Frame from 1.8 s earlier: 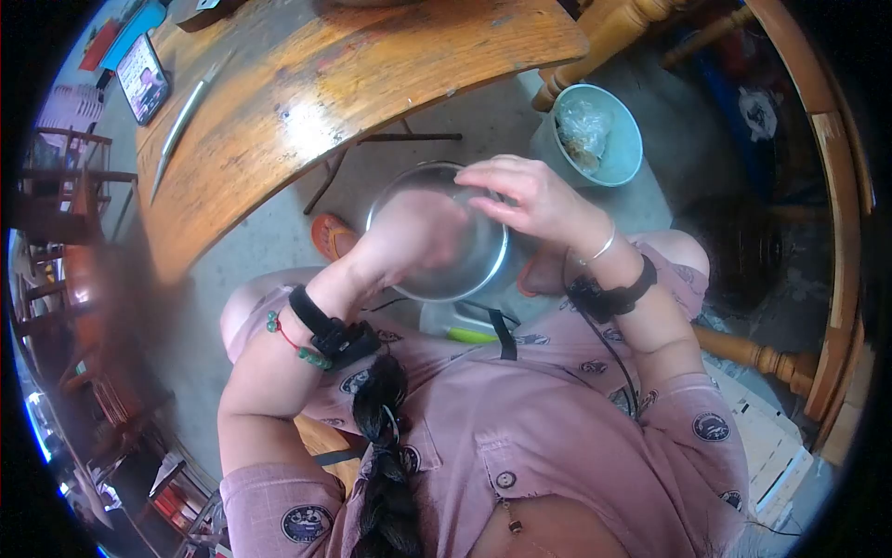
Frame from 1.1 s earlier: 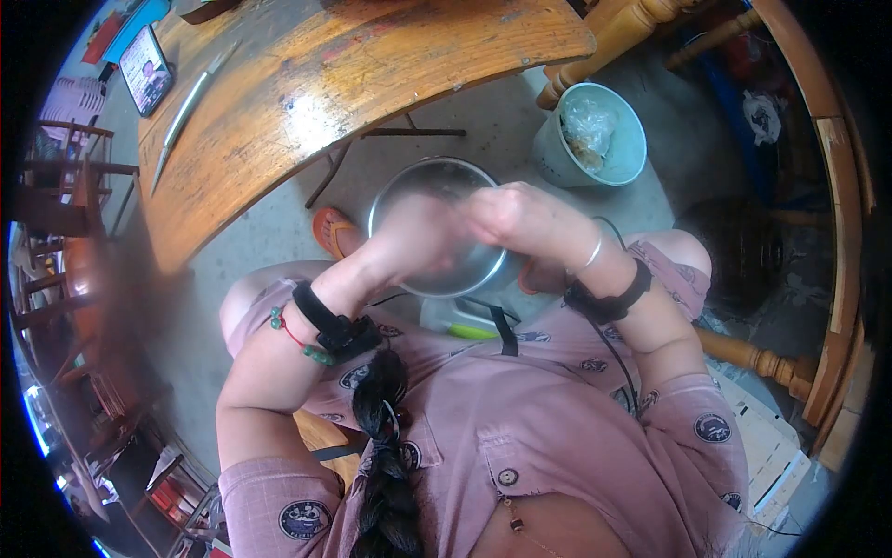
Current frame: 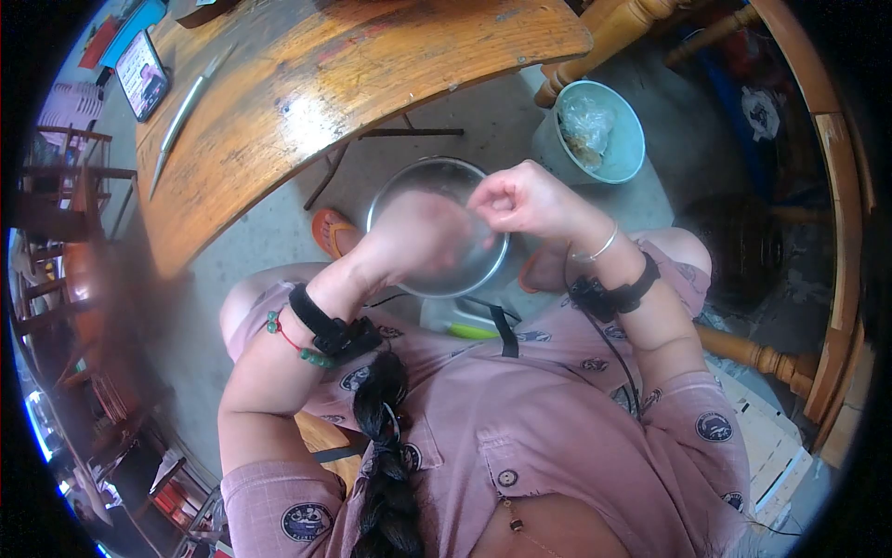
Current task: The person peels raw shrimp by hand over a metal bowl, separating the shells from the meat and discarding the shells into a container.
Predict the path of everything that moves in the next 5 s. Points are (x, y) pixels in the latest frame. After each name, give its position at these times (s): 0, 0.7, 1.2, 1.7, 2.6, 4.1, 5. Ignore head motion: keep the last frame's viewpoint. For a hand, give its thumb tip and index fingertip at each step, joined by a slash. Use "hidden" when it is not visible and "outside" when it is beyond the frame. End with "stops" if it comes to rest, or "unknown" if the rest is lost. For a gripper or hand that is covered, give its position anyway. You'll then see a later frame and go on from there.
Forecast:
raw grey shrimp: (478, 227) (476, 205) (477, 211) (468, 189) (480, 203) hidden (459, 186)
left hand: (469, 217)/(466, 235) (462, 197)/(464, 218) (471, 209)/(469, 213) (453, 177)/(458, 189) (461, 182)/(477, 207) (407, 147)/(421, 165) (444, 184)/(447, 174)
right hand: (484, 212)/(478, 217) (484, 183)/(474, 192) (483, 191)/(478, 200) (480, 181)/(462, 166) (482, 192)/(462, 175) (430, 273)/(427, 263) (467, 180)/(463, 183)

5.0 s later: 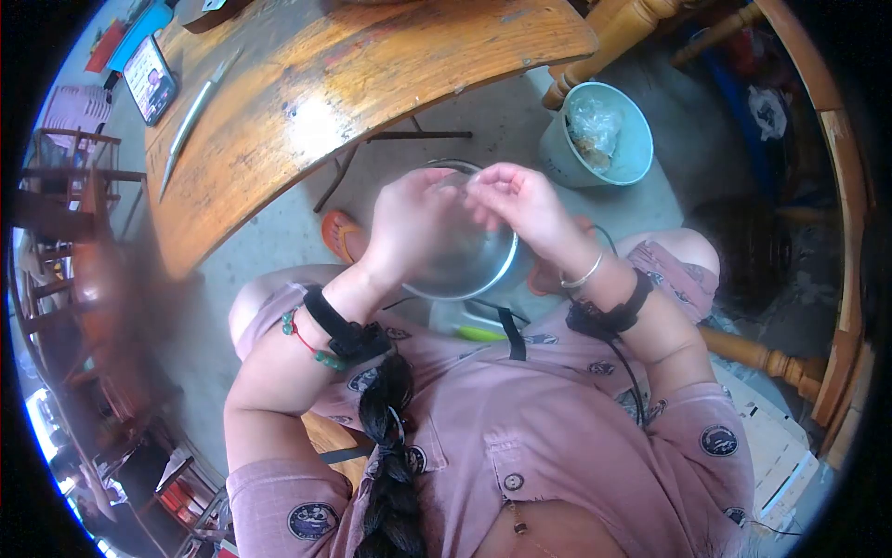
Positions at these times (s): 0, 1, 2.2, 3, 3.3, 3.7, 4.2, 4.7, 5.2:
raw grey shrimp: (466, 188) (469, 176) (456, 188) (462, 187) (468, 183) (484, 203) (486, 194) (477, 197) (469, 196)
left hand: (451, 187)/(454, 177) (460, 191)/(460, 175) (449, 183)/(452, 190) (454, 192)/(457, 197) (459, 191)/(460, 187) (470, 198)/(477, 183) (478, 196)/(473, 175) (474, 191)/(475, 186) (452, 190)/(457, 179)
right hand: (474, 183)/(469, 186) (478, 182)/(469, 190) (474, 209)/(475, 192) (476, 209)/(470, 197) (480, 196)/(479, 189) (487, 192)/(484, 192) (494, 198)/(502, 186) stops

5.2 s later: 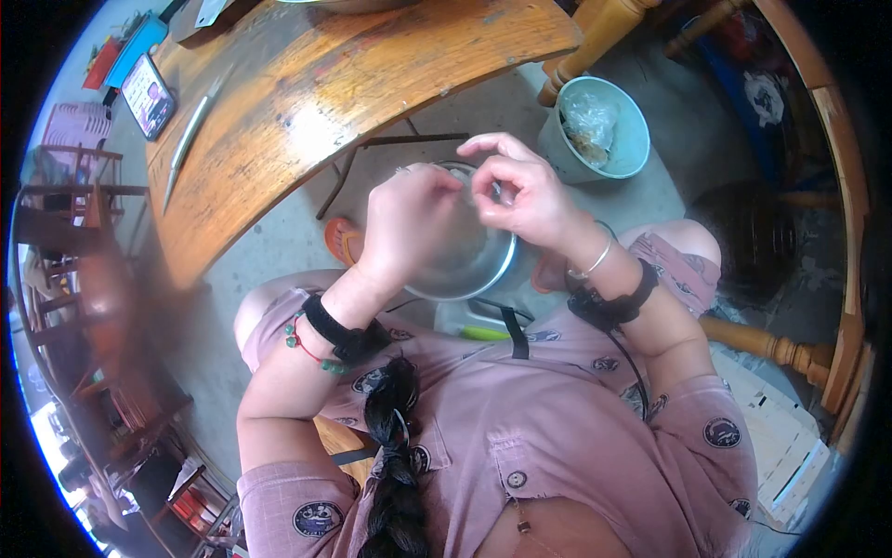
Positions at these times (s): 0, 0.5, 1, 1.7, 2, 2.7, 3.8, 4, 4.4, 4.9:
raw grey shrimp: hidden hidden hidden hidden hidden hidden (434, 151) (466, 186) (469, 190) (452, 189)
left hand: (445, 191)/(449, 179) (448, 196)/(450, 184) (442, 195)/(450, 195) (408, 187)/(414, 180) (426, 178)/(442, 171) (436, 185)/(453, 180) (400, 142)/(427, 150) (445, 171)/(450, 169) (452, 193)/(449, 185) (451, 196)/(448, 189)
right hand: (482, 199)/(488, 188) (588, 108)/(600, 112) (628, 114)/(634, 118) (627, 113)/(628, 103) (641, 113)/(641, 98) outside (465, 157)/(457, 152) (463, 200)/(461, 192) (468, 198)/(472, 174) (469, 204)/(457, 182)

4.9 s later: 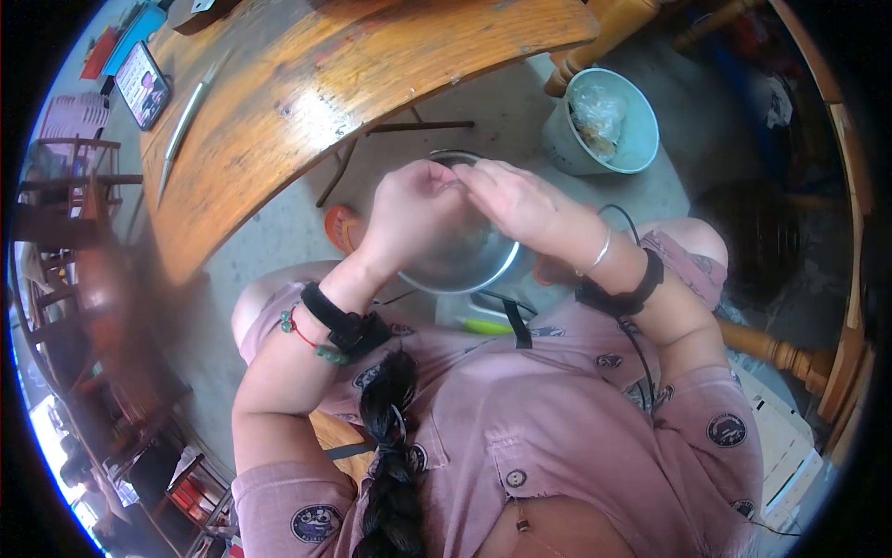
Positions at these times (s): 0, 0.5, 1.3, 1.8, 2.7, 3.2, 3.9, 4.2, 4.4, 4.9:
raw grey shrimp: (460, 181) (459, 188) (463, 195) (464, 201) (471, 202) (492, 213) (472, 196) (479, 186) (479, 186) (472, 185)
left hand: (459, 188)/(456, 181) (458, 192)/(452, 184) (463, 202)/(459, 188) (465, 211)/(463, 195) (470, 210)/(466, 191) (478, 219)/(475, 197) (468, 186)/(467, 180) (464, 186)/(465, 179) (461, 188)/(461, 182) (467, 183)/(468, 184)
right hand: (478, 198)/(466, 174) (466, 212)/(477, 192) (480, 212)/(496, 198) (483, 216)/(475, 215) (479, 215)/(482, 214) (489, 206)/(509, 229) (486, 204)/(498, 193) (475, 201)/(490, 196) (478, 199)/(491, 193) (482, 205)/(498, 194)

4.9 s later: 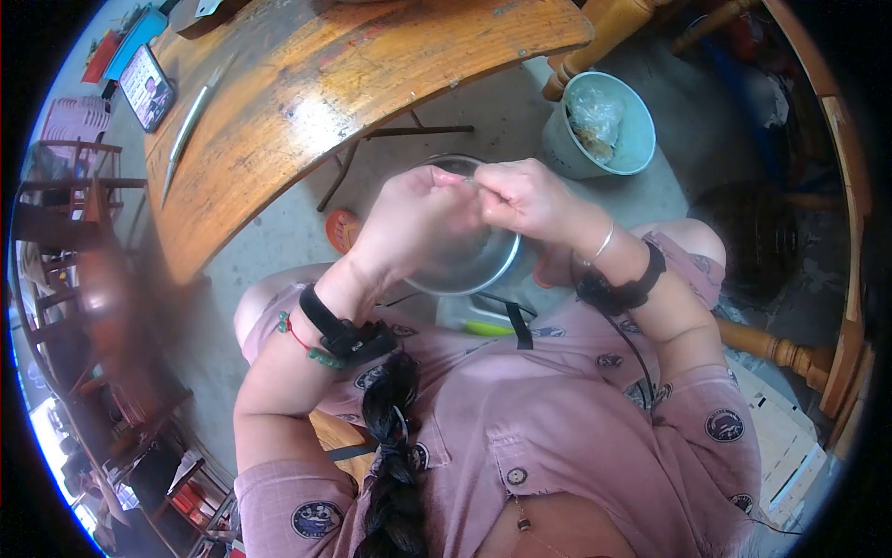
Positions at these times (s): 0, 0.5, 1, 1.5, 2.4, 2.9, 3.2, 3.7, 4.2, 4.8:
left hand: (466, 184)/(466, 185) (472, 192)/(481, 189) (454, 195)/(453, 182) (448, 197)/(453, 195) (454, 202)/(458, 199) (452, 188)/(455, 189) (456, 193)/(454, 190) (460, 188)/(462, 185) (453, 189)/(453, 189) (461, 192)/(460, 191)
right hand: (480, 205)/(495, 194) (507, 153)/(516, 167) (609, 96)/(621, 93) (482, 204)/(468, 181) (465, 212)/(474, 201) (470, 201)/(461, 180) (470, 203)/(462, 180) (478, 186)/(466, 179) (471, 203)/(460, 177) (478, 189)/(473, 195)

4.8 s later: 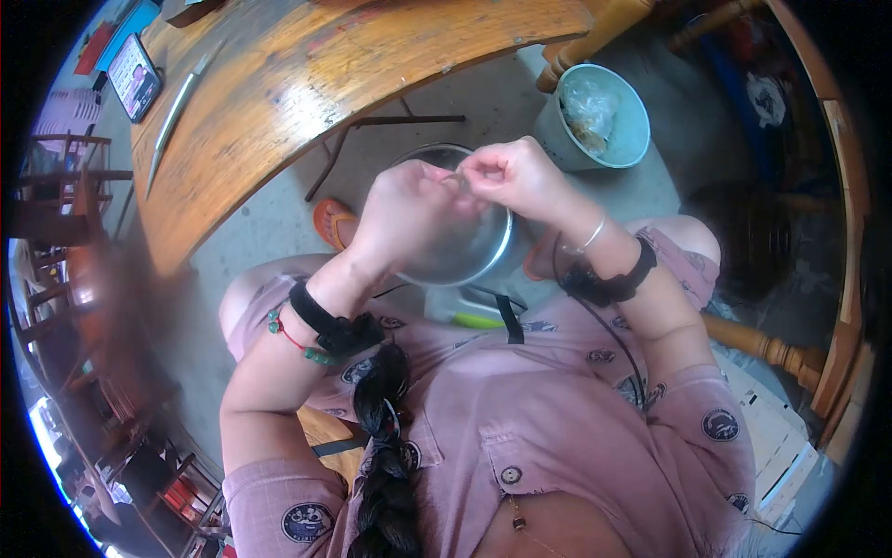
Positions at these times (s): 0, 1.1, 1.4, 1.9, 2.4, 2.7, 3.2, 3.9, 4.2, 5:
raw grey shrimp: (460, 184) (468, 180) (453, 174) (474, 172) (464, 181) (451, 188) (456, 182) (458, 181) (474, 174) (481, 188)
left hand: (451, 181)/(450, 180) (455, 174)/(456, 167) (441, 164)/(437, 157) (453, 174)/(448, 162) (448, 177)/(445, 171) (446, 169)/(442, 165) (446, 175)/(447, 171) (440, 176)/(440, 163) (438, 176)/(450, 156) (458, 189)/(468, 172)
right hand: (469, 179)/(463, 184) (476, 166)/(466, 170) (467, 170)/(456, 159) (472, 182)/(461, 157) (465, 176)/(457, 168) (455, 184)/(452, 178) (467, 170)/(454, 171) (461, 166)/(456, 173) (472, 150)/(469, 168) (475, 162)/(475, 176)

